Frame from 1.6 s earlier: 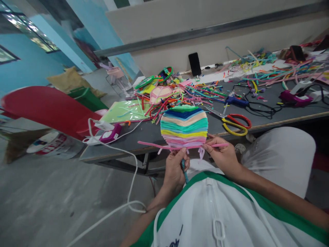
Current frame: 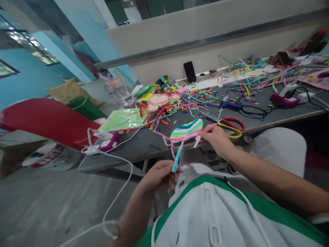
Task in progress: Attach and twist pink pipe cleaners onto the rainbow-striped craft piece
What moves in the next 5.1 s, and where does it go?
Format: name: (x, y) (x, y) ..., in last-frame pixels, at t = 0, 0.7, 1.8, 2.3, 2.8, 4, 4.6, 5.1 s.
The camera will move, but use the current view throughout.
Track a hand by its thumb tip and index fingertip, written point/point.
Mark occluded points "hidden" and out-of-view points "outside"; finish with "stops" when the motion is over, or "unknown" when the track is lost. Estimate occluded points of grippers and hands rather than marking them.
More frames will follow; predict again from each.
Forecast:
rainbow-striped pipe cleaner fan: (186, 131) (189, 127) (182, 140) (195, 157) (198, 165) (199, 169) stops
left hand: (174, 159)/(180, 167) (200, 184)/(219, 174) (187, 121)/(191, 116) (183, 123)/(188, 119) (188, 130)/(191, 126) (197, 133)/(200, 136) (194, 134)/(195, 138) (197, 136)/(199, 138)
right hand: (197, 132)/(201, 136) (198, 127)/(202, 128) (196, 120)/(198, 120) (201, 122)/(200, 122) (199, 134)/(202, 132) (201, 137)/(203, 136) (199, 142)/(203, 139) (205, 140)/(203, 139)

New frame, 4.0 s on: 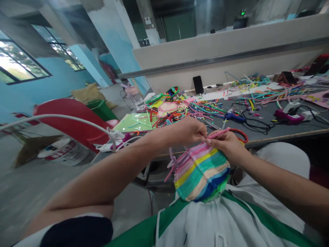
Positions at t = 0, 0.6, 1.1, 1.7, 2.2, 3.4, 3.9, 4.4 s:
rainbow-striped pipe cleaner fan: (202, 171) (202, 172) (201, 172) (202, 175) (204, 175) (204, 177) stops
left hand: (202, 140)/(205, 142) (200, 140)/(200, 144) (202, 142)/(203, 144) (204, 147)/(204, 149) (204, 147)/(205, 150) (208, 148)/(206, 148) (206, 145)/(205, 146) (195, 158)/(196, 158)
right hand: (205, 143)/(207, 143) (204, 147)/(207, 145) (209, 146)/(207, 145) (212, 152)/(208, 153) (208, 153)/(211, 150) (206, 153)/(209, 154) stops

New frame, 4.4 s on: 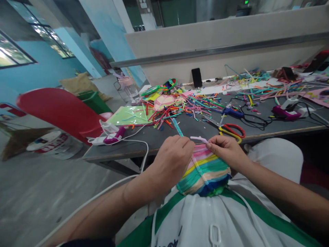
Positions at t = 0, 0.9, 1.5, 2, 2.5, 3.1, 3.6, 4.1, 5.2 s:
rainbow-striped pipe cleaner fan: (204, 171) (203, 179) (205, 189) (200, 171) (199, 129) (184, 123) stops
left hand: (192, 153)/(193, 153) (198, 141)/(201, 134) (201, 145)/(194, 144) unknown
right hand: (206, 146)/(209, 150) (210, 133)/(208, 135) (207, 141)/(208, 140) (205, 134)/(206, 134) (207, 138)/(206, 140) (203, 141)/(204, 139) (202, 135)/(203, 139) (205, 135)/(204, 138) (206, 137)/(205, 140)

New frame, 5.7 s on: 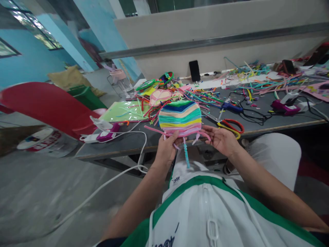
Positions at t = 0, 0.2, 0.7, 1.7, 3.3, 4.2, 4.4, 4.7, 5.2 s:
rainbow-striped pipe cleaner fan: (180, 119) (187, 122) (190, 124) (181, 128) (203, 123) (196, 132) (198, 140) (197, 157) (203, 164)
left hand: (180, 132)/(177, 129) (183, 133)/(181, 129) (179, 139)/(186, 140) (182, 141)/(179, 136) (185, 145)/(181, 141) (180, 144)/(181, 143) (178, 147)/(177, 152) (186, 154)/(186, 160) (192, 156)/(194, 159)
right hand: (211, 132)/(204, 128) (203, 131)/(201, 131) (201, 132)/(201, 132) (198, 144)/(197, 145) (209, 135)/(208, 125) (211, 141)/(205, 133) (218, 137)/(222, 116) (201, 151)/(194, 146) (202, 150)/(197, 152)

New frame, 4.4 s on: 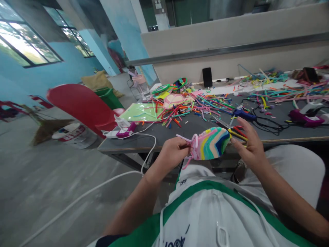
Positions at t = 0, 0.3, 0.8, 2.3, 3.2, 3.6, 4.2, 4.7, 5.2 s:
rainbow-striped pipe cleaner fan: (210, 143) (209, 160) (214, 168) (215, 161) (214, 162) (219, 167) (219, 169) (222, 173) (222, 174)
left hand: (190, 148)/(189, 153) (197, 156)/(198, 162) (203, 159)/(205, 162) (201, 152)/(207, 145) (209, 149)/(209, 151) (209, 147)/(206, 149) (208, 149)/(206, 152) (212, 152)/(208, 157) (213, 158)/(208, 155)
right hand: (230, 143)/(236, 122) (213, 154)/(206, 149) (214, 154)/(208, 155) (214, 143)/(213, 143) (210, 153)/(210, 150) (213, 149)/(210, 149) (215, 150)/(210, 149) (215, 148)/(215, 149) (217, 145)/(217, 148)

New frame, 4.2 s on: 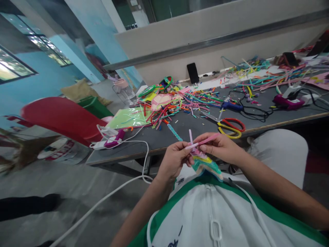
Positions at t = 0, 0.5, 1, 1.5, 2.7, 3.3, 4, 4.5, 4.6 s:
rainbow-striped pipe cleaner fan: (207, 165) (209, 168) (210, 169) (209, 168) (205, 158) (201, 162) (200, 163) (200, 163) (202, 160)
left hand: (195, 146)/(194, 150) (198, 149)/(196, 154) (200, 155)/(196, 152) (200, 152)/(197, 153) (183, 142)/(181, 136) (195, 150)/(183, 125) (200, 150)/(199, 148) (199, 149)/(199, 143) (194, 145)/(192, 131)
right hand: (200, 146)/(196, 146) (200, 144)/(201, 146) (202, 141)/(203, 144) (202, 141)/(202, 144) (210, 141)/(211, 142) (206, 146)/(208, 147) (205, 149)/(206, 149) (206, 150)/(207, 148) (208, 147)/(209, 146)

